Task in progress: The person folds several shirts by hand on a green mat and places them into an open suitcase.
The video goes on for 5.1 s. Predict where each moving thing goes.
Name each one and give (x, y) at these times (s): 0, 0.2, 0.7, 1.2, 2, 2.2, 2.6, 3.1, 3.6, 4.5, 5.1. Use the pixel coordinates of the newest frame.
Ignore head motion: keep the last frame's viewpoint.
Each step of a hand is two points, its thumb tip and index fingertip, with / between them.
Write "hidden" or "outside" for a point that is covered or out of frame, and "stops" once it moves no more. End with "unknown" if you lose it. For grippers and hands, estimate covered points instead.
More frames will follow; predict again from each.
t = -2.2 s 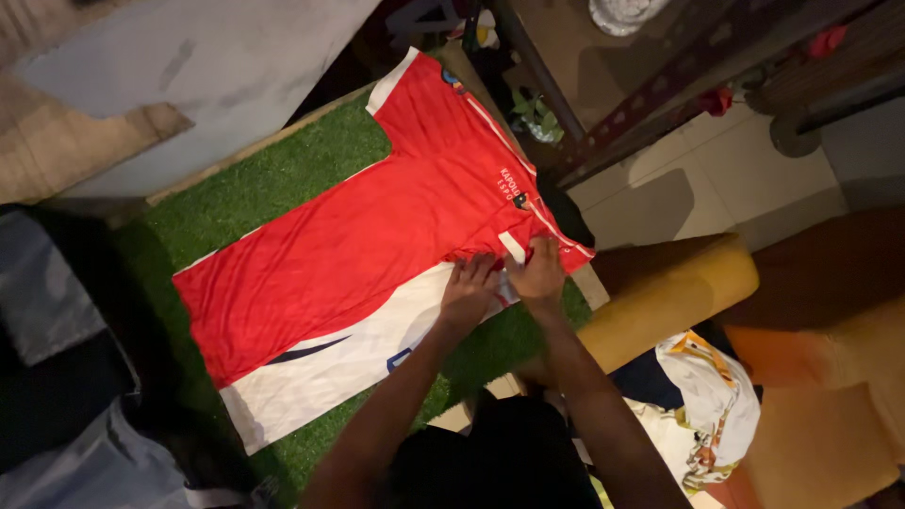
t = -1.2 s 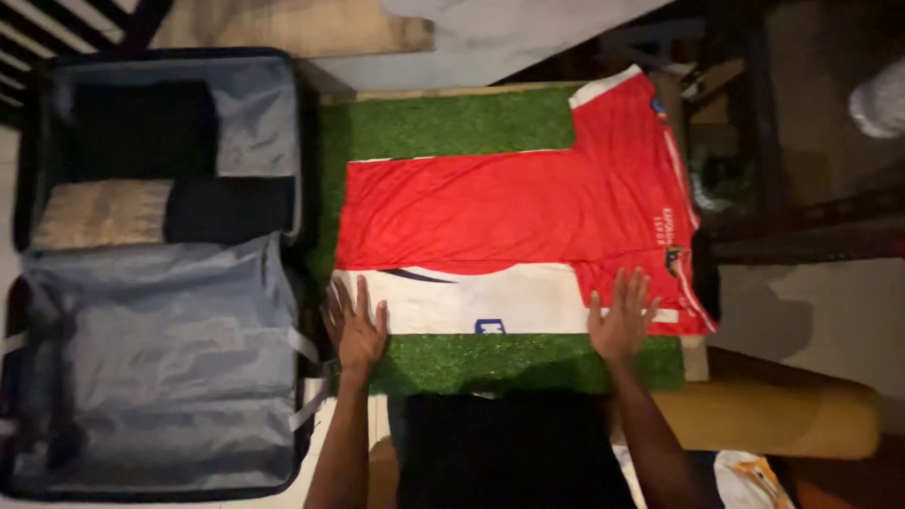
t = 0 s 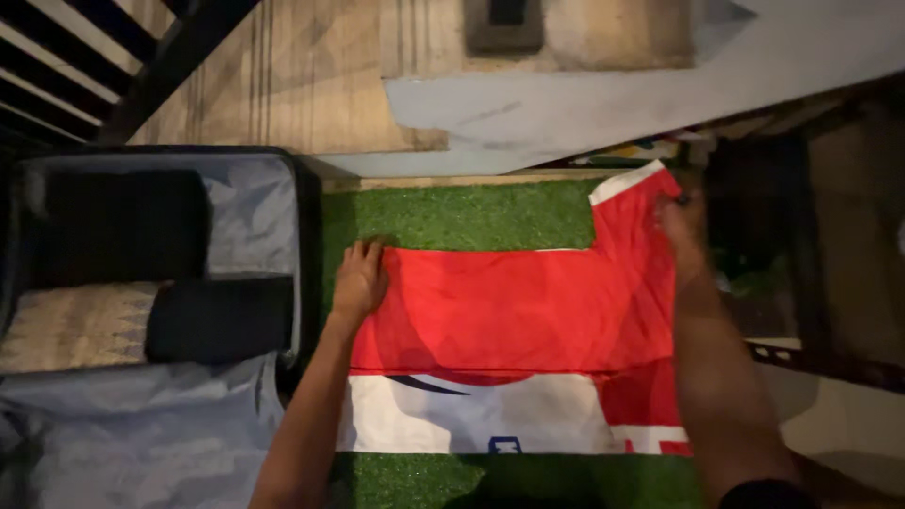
red and white jersey: (516, 332) (514, 331) (524, 361) (533, 384) (528, 429) (521, 416) (523, 434) (522, 422) (516, 430) (513, 395) (521, 415)
left hand: (383, 268)/(383, 239) (379, 266)/(374, 241) (385, 341)/(381, 331) (376, 351)/(375, 338) (357, 420)/(352, 411) (370, 430)/(364, 418) (367, 439)/(360, 428) (379, 443)/(369, 438) (411, 453)/(396, 431) (479, 352)/(470, 333) (368, 404)/(331, 407)
right hand: (658, 196)/(667, 193) (662, 180)/(673, 172) (651, 298)/(658, 294) (664, 343)/(668, 337) (707, 450)/(707, 445) (667, 447)/(666, 440) (740, 481)/(736, 473) outside/(759, 491) (679, 444)/(674, 439) (681, 341)/(677, 333) (595, 426)/(607, 393)

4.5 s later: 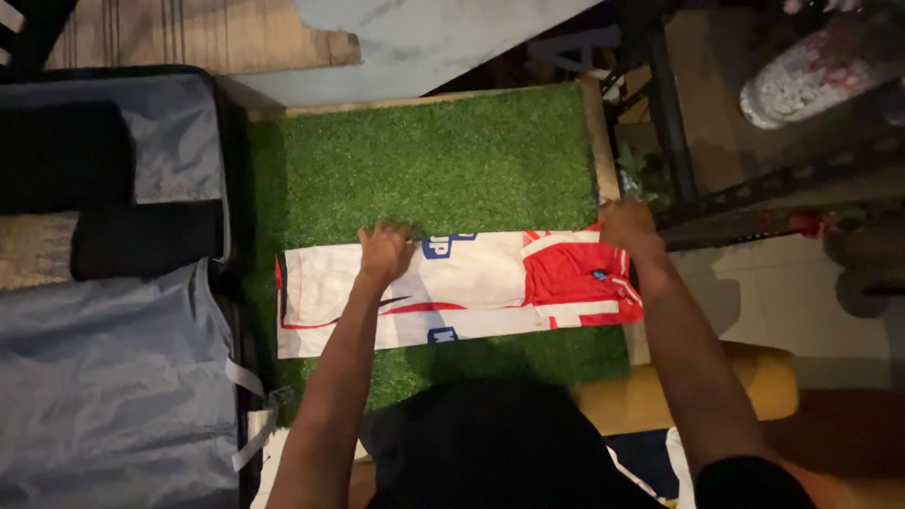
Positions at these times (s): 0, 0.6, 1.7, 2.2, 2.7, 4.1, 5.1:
red and white jersey: (455, 287) (458, 293) (446, 290) (345, 312) (443, 299) (486, 295) (491, 287)
left hand: (418, 244)/(408, 228) (309, 298)/(272, 302) (259, 265)/(265, 259) (83, 272)/(101, 267) (375, 317)/(376, 291) (436, 326)/(438, 312) (496, 288)/(493, 268)
right hand: (609, 223)/(606, 218) (527, 295)/(536, 263) (499, 290)/(516, 255) (414, 312)/(427, 281) (446, 287)/(453, 272) (566, 268)/(567, 267) (581, 287)/(605, 283)

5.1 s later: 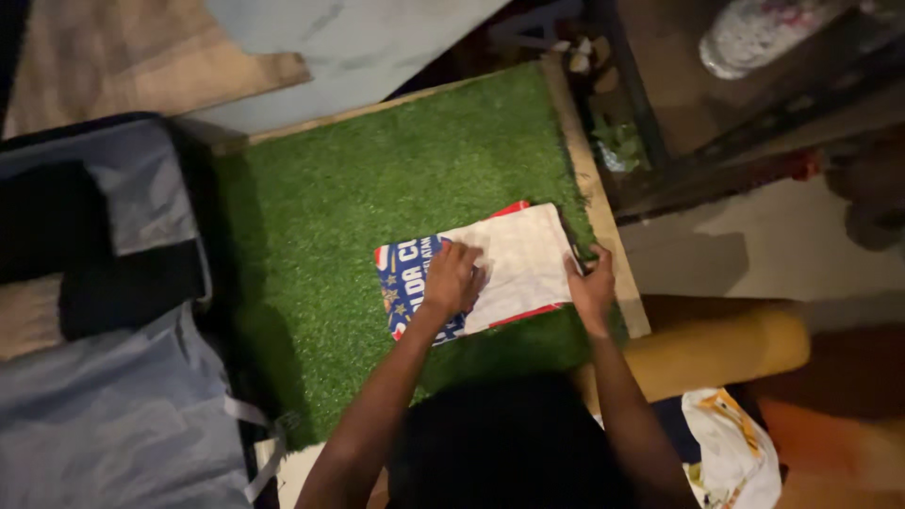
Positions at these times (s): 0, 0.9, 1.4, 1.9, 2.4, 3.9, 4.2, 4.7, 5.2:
red and white jersey: (481, 271) (481, 276) (482, 276) (458, 172) (426, 268) (439, 291) (429, 283) (433, 266) (438, 266)
left hand: (484, 271)/(478, 253) (522, 213)/(513, 215) (540, 232)/(523, 214) (443, 116)/(451, 111) (402, 332)/(406, 318) (448, 365)/(442, 320) (414, 335)/(417, 311) (388, 261)/(377, 266) (401, 250)/(399, 260)
right hand: (567, 257)/(590, 250) (556, 296)/(554, 300) (547, 268)/(559, 275) (531, 146)/(514, 133) (483, 290)/(475, 278) (474, 352)/(464, 297) (476, 317)/(463, 296) (470, 235)/(475, 238) (461, 233)/(469, 237)

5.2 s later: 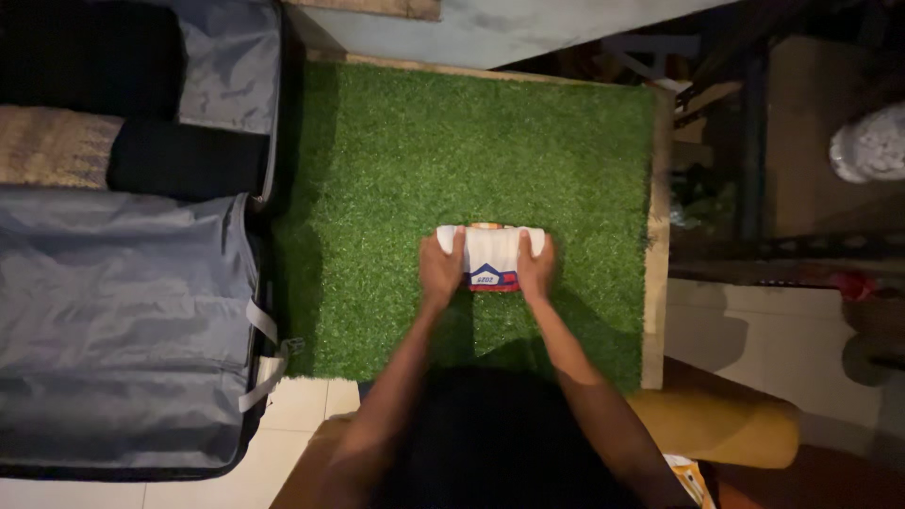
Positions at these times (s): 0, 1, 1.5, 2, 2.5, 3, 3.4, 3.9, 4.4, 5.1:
red and white jersey: (489, 257) (475, 277) (370, 291) (357, 314) (346, 312) (309, 268) (202, 278) (129, 250) (96, 175) outside
left hand: (462, 229)/(453, 237) (418, 250)/(412, 265) (312, 303)/(311, 321) (316, 328)/(303, 326) (281, 327)/(289, 326) (214, 328)/(239, 328) (80, 324)/(96, 281) outside outside outside
right hand: (524, 234)/(528, 239) (533, 238)/(527, 257) (559, 261)/(560, 274) (488, 308)/(490, 319) (390, 337)/(384, 354) (307, 245)/(297, 220) (154, 226)/(140, 207) (58, 200)/(68, 202) (7, 181)/(29, 147) outside

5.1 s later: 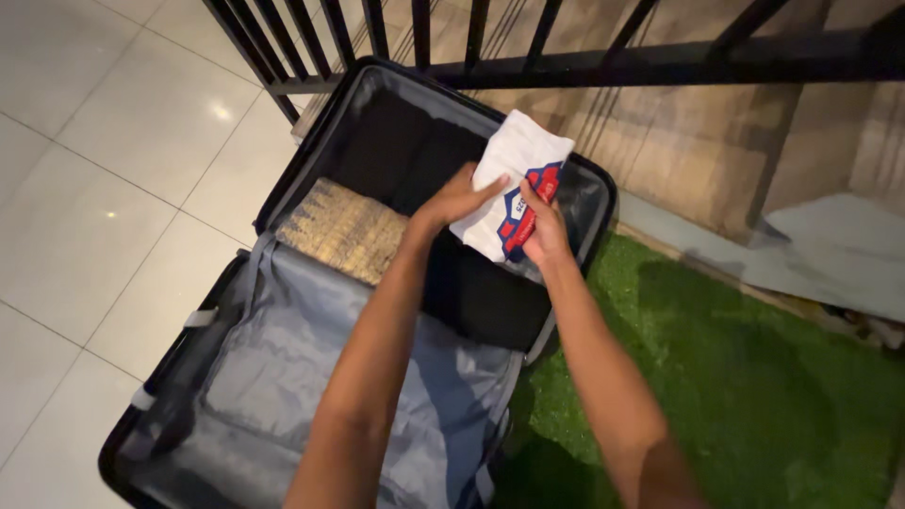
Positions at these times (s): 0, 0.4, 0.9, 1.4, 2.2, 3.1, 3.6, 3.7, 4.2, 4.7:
red and white jersey: (512, 187) (498, 194) (493, 191) (499, 199) (491, 196) (491, 188) stops
left hand: (505, 178)/(486, 172) (471, 205)/(456, 183) (511, 211)/(505, 167) (519, 195)/(524, 149) (517, 195)/(529, 156) (498, 255)/(498, 241) (486, 426)/(494, 424) (488, 405)/(497, 398) (602, 482)/(610, 474) outside
right hand: (524, 185)/(524, 176) (519, 168)/(522, 178) (529, 161)/(534, 166) (525, 160)/(538, 154) (567, 255)/(578, 243) (545, 297)/(560, 271) (511, 406)/(514, 381) (515, 418)/(510, 391) outside outside

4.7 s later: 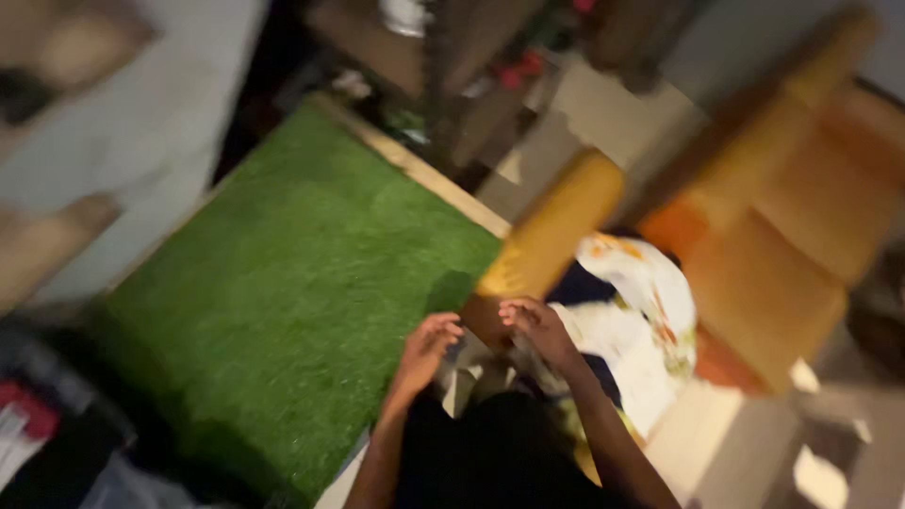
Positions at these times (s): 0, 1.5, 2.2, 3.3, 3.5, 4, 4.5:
white printed jersey with orange collar: (648, 290) (648, 290) (692, 313) (784, 300) (811, 277) (811, 189) (815, 176)
left hand: (448, 334)/(455, 320) (563, 328)/(564, 326) (624, 307)/(624, 306) (737, 234)/(737, 226) (799, 152)/(813, 131) outside outside
right hand: (511, 312)/(502, 303) (655, 336)/(652, 334) (683, 276)/(685, 272) outside outside outside outside

